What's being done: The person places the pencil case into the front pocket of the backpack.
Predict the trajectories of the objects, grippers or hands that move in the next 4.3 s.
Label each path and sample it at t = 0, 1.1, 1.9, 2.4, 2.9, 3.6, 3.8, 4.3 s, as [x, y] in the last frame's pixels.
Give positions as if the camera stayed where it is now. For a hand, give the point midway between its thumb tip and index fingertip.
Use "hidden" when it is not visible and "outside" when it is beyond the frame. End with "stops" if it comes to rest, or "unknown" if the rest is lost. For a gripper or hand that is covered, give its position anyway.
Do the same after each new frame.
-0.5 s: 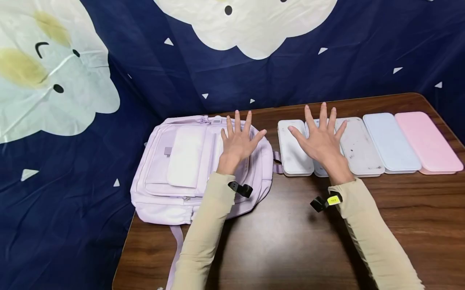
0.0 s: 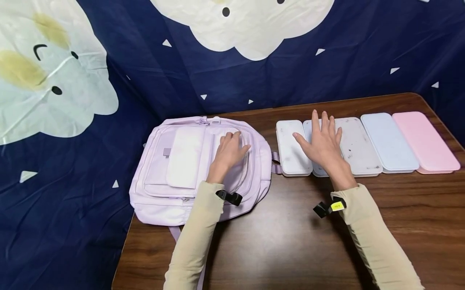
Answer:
left hand: [239, 138] [234, 158] [203, 139] [182, 135] [171, 138] [166, 141] stops
right hand: [300, 121] [293, 141] [289, 146] [285, 153] [283, 158] [282, 161] [283, 161] [291, 155]

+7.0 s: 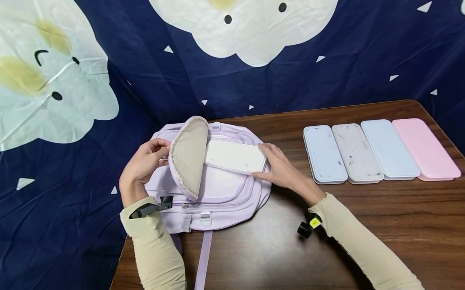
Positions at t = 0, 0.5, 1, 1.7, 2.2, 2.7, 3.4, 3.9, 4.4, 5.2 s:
white pencil case: [235, 157] [233, 155] [227, 154] [220, 152] [215, 152] [212, 152] [212, 152] [208, 153] stops
left hand: [164, 146] [166, 146] [179, 143] [183, 140] [184, 140] [184, 140] [184, 140] [186, 139] [184, 140] [175, 140]
right hand: [248, 160] [249, 156] [244, 155] [235, 152] [228, 152] [219, 151] [225, 152] [217, 151] [222, 149] [238, 145]

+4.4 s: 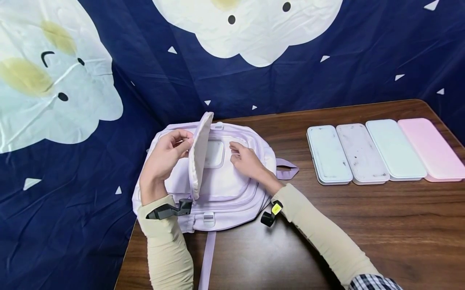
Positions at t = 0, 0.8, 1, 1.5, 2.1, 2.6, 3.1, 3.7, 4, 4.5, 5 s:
left hand: [188, 140] [179, 140] stops
right hand: [225, 149] [242, 146] [246, 145] [255, 143] [276, 140] [296, 141] [310, 147] [325, 156] [329, 161] [326, 168] [320, 173]

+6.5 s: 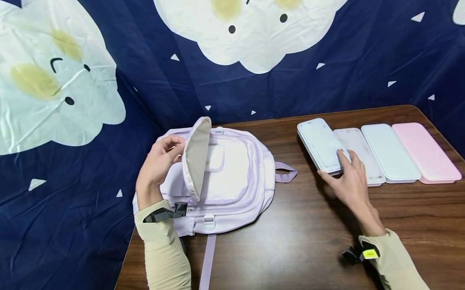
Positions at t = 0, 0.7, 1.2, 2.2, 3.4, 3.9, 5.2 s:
light blue smudged pencil case: [323, 146] [324, 142] [318, 140] [284, 150] [249, 187] [240, 191] [222, 184]
right hand: [326, 161] [327, 158] [324, 157] [296, 169] [260, 197] [252, 199] [237, 185]

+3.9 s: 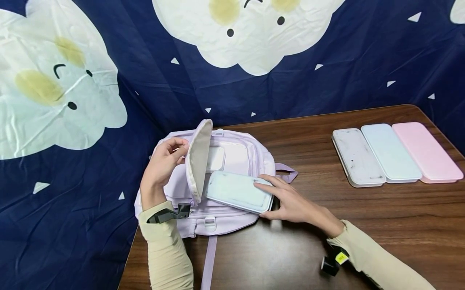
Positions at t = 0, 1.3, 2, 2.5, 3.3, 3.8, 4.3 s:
light blue smudged pencil case: [240, 192] [222, 185] [216, 184] [213, 183] stops
right hand: [252, 200] [238, 186] [226, 185] [218, 184] [225, 182] [224, 184] [220, 182]

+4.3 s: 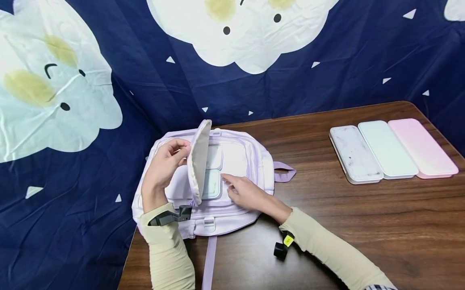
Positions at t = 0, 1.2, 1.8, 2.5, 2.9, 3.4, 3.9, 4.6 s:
left hand: [184, 147] [173, 149] stops
right hand: [218, 182] [254, 163] [277, 158] [315, 153] [339, 151] [358, 158] [358, 161] [351, 167]

